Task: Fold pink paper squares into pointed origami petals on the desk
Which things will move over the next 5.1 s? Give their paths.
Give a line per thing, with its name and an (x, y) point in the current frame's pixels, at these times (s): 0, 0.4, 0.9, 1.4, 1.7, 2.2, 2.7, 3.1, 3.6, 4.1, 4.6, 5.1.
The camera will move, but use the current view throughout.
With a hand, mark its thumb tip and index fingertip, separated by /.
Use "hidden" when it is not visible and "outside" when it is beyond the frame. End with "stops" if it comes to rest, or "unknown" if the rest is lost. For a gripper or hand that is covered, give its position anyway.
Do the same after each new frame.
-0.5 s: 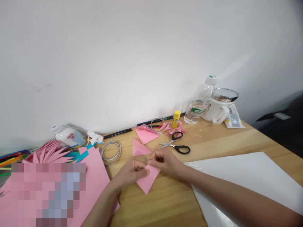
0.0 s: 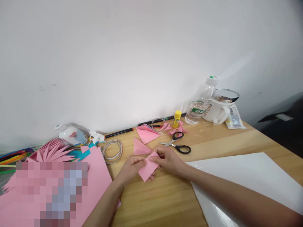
pink paper square: (149, 167) (153, 158) (154, 152) (150, 156) (151, 153) (151, 154) (154, 156) (144, 149) (146, 149) (147, 150) stops
left hand: (150, 161)/(153, 169) (147, 159)/(150, 165) (146, 155)/(150, 158) (154, 171)/(149, 147) (154, 167)/(150, 147) (141, 151)/(151, 156) (152, 162)/(152, 151) (143, 153)/(144, 149) (147, 157)/(147, 150) (152, 162)/(150, 155) stops
right hand: (150, 160)/(154, 161) (155, 150)/(159, 156) (156, 145)/(160, 150) (155, 148)/(154, 148) (152, 155)/(152, 141) (156, 151)/(153, 138) (154, 154)/(154, 139) (156, 152)/(148, 151) (151, 158)/(152, 157) (152, 159)/(155, 144) (151, 158)/(153, 141) (152, 158)/(153, 141)

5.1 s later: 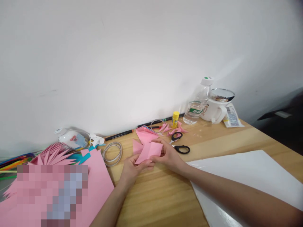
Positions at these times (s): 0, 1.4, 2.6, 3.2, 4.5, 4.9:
left hand: (151, 161)/(151, 157) (151, 161)/(150, 158) (148, 161)/(146, 156) (148, 163)/(141, 150) (142, 153)/(143, 151) (142, 154)/(143, 151)
right hand: (151, 159)/(152, 143) (150, 162)/(151, 145) (151, 161)/(150, 147) (151, 158)/(151, 149) (155, 155)/(150, 160) (149, 167)/(145, 162)

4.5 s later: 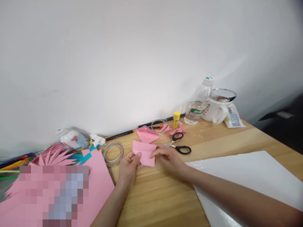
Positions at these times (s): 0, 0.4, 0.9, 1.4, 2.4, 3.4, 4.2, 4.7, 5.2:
pink paper square: (145, 153) (145, 153) (145, 152) (148, 151) (150, 149) stops
left hand: (143, 154)/(144, 152) (143, 154)/(144, 151) (146, 157)/(144, 149) (149, 158)/(150, 153) (153, 166)/(153, 158) (154, 164)/(154, 161) (151, 160)/(155, 161) (152, 161)/(152, 162) (155, 163)/(152, 164)
right hand: (156, 155)/(151, 160) (150, 167)/(146, 162) (150, 162)/(150, 161) (152, 157)/(155, 157) (152, 156)/(149, 153) (153, 156)/(148, 153) (153, 156)/(149, 154) (152, 159)/(148, 151) (153, 162)/(154, 137)

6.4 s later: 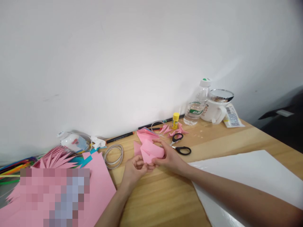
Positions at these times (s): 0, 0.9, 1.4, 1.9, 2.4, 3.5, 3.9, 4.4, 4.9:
left hand: (152, 164)/(149, 161) (146, 156)/(142, 153) (138, 154)/(135, 151) (144, 155)/(145, 151) (145, 156)/(146, 152) (152, 164)/(151, 155) stops
right hand: (154, 161)/(153, 141) (155, 164)/(149, 146) (156, 160)/(145, 156) (151, 167)/(147, 165) (152, 165)/(153, 166) (152, 163)/(148, 156) (152, 162)/(149, 156) (152, 160)/(150, 156) (153, 159)/(151, 156)

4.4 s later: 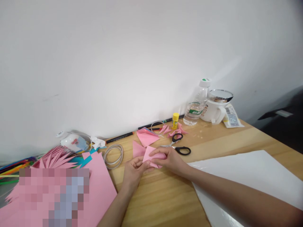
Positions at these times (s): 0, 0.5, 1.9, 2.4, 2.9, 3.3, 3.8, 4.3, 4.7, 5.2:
pink paper square: (152, 155) (153, 155) (154, 156) (154, 156) (152, 153) (152, 153) (147, 154) (144, 159) stops
left hand: (151, 163)/(151, 158) (153, 165)/(152, 157) (151, 161)/(152, 161) (151, 161)/(153, 161) (147, 160)/(149, 159) (148, 159)/(150, 159) (140, 154)/(141, 154) (140, 154)/(136, 150) (144, 156)/(144, 151) (149, 161)/(146, 149)
right hand: (152, 160)/(150, 156) (153, 159)/(150, 156) (152, 163)/(151, 156) (156, 163)/(152, 154) (152, 164)/(152, 140) (156, 162)/(150, 143) (154, 158)/(150, 149) (152, 167)/(147, 161) (151, 168)/(147, 161) (150, 175)/(147, 163)

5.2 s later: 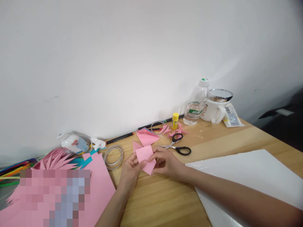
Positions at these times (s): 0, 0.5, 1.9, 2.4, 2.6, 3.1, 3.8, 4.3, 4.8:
left hand: (149, 162)/(146, 150) (148, 161)/(147, 151) (147, 160)/(146, 151) (153, 167)/(152, 155) (153, 166)/(151, 156) (152, 165)/(150, 155) (152, 165)/(150, 159) stops
right hand: (151, 176)/(147, 164) (151, 170)/(151, 167) (153, 169)/(148, 166) (151, 160)/(155, 161) (151, 162)/(152, 159) (151, 161)/(148, 154) stops

